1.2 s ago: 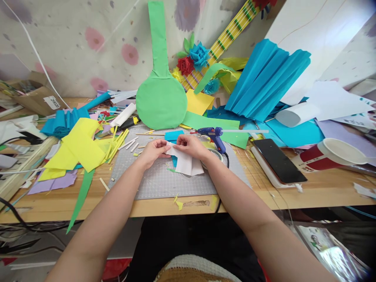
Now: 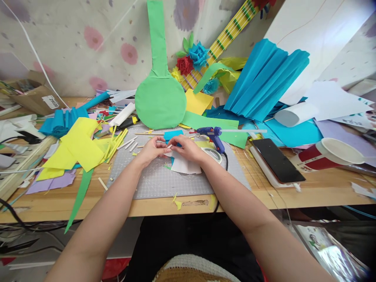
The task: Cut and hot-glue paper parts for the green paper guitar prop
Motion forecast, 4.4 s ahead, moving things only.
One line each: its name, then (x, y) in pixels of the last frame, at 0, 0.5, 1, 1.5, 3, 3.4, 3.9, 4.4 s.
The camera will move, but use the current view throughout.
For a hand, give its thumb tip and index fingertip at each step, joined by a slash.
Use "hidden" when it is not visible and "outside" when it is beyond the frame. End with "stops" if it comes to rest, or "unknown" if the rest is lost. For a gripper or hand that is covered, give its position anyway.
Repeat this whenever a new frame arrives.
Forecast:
white crepe paper piece: (183, 163) (182, 162) (182, 162) (182, 162) (175, 155) (176, 155) (176, 155) (177, 159)
left hand: (172, 149)/(165, 141) (170, 146)/(168, 143) (172, 149)/(170, 148) (172, 147)/(172, 149) (167, 141)/(166, 143) (169, 145)/(168, 148) (171, 146)/(170, 149) (170, 148)/(170, 150)
right hand: (170, 147)/(169, 147) (171, 144)/(170, 143) (170, 145)/(171, 146) (170, 145)/(172, 145) (178, 134)/(180, 135) (178, 134)/(179, 134) (178, 134)/(179, 134) (175, 139)/(176, 130)

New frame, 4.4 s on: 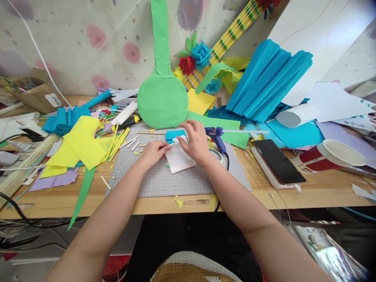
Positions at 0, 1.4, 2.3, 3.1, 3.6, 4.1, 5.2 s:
white crepe paper piece: (179, 158) (179, 160) (168, 153) (169, 145) (171, 145) (170, 147) (171, 136)
blue hot glue gun: (214, 134) (214, 134) (214, 134) (218, 136) (225, 121) (190, 130) (191, 137)
left hand: (172, 147)/(172, 149) (170, 147)/(169, 146) (169, 137)/(168, 138) (163, 135)/(163, 135) (166, 137)/(166, 137) (164, 137)/(164, 137) (168, 140)/(167, 135)
right hand: (177, 138)/(178, 130) (174, 146)/(175, 147) (170, 139)/(170, 138) (229, 137)/(236, 145) (220, 133)/(224, 129) (190, 137)/(191, 133) (190, 144)/(190, 140)

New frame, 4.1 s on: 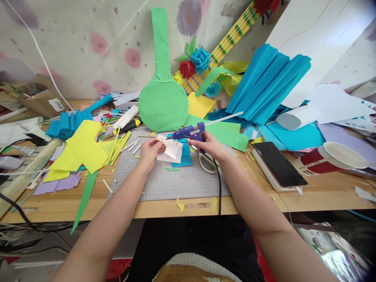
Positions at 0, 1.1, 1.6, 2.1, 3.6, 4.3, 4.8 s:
white crepe paper piece: (171, 150) (172, 139) (172, 140) (172, 139) (174, 135) stops
blue hot glue gun: (190, 133) (191, 140) (190, 141) hidden (195, 137) stops
left hand: (165, 141)/(165, 140) (169, 143)/(168, 139) (170, 144)/(168, 140) (170, 145)/(169, 141) (170, 149)/(171, 145) stops
right hand: (190, 141)/(191, 136) (190, 147)/(190, 144) (188, 148)/(193, 148) unknown

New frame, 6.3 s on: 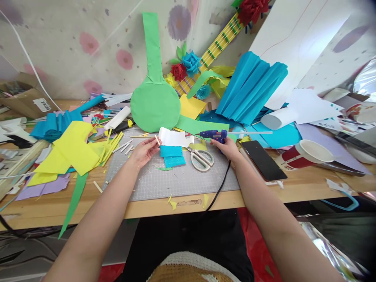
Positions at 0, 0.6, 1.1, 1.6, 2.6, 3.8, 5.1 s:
white crepe paper piece: (175, 138) (175, 138) (175, 138) (175, 138) (183, 139) (171, 136) (171, 135)
small white paper stick: (157, 141) (158, 141) (159, 143) (173, 142) (196, 124) (171, 144) (171, 144)
left hand: (156, 141)/(159, 138) (158, 141)/(159, 138) (160, 144)/(160, 139) (161, 142)/(161, 138) (180, 135)/(177, 136) (174, 145)/(175, 144) (176, 144)/(175, 146)
right hand: (211, 140)/(212, 140) (212, 151)/(223, 151) (163, 147)/(164, 148) (174, 143)/(173, 145) (197, 127)/(193, 130) (175, 146)/(174, 147) (175, 145)/(175, 147)

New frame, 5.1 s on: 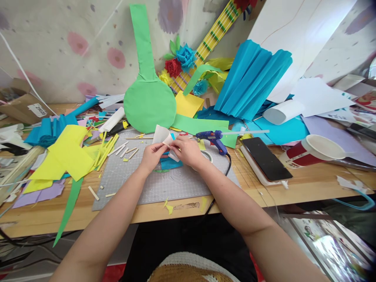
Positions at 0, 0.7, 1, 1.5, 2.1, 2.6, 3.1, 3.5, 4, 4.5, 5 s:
left hand: (170, 145)/(171, 147) (168, 142)/(168, 144) (168, 142)/(169, 145) (168, 143)/(169, 145) (167, 146)/(169, 144) (169, 146)/(170, 144) (169, 146)/(170, 144) (170, 146)/(170, 143) (154, 133)/(169, 136) (153, 133)/(168, 138) (157, 136)/(168, 138)

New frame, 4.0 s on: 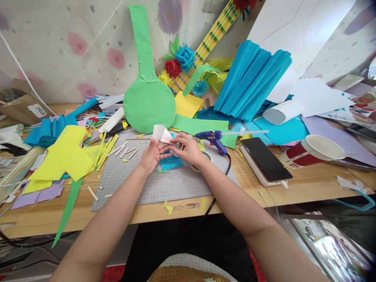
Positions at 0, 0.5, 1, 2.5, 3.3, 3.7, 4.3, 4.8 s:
left hand: (153, 133)/(168, 137) (153, 133)/(167, 138) (157, 136)/(168, 139) (168, 145)/(168, 140) (164, 141)/(168, 140) (162, 141)/(168, 138) (163, 142)/(171, 140) (166, 141)/(167, 143)

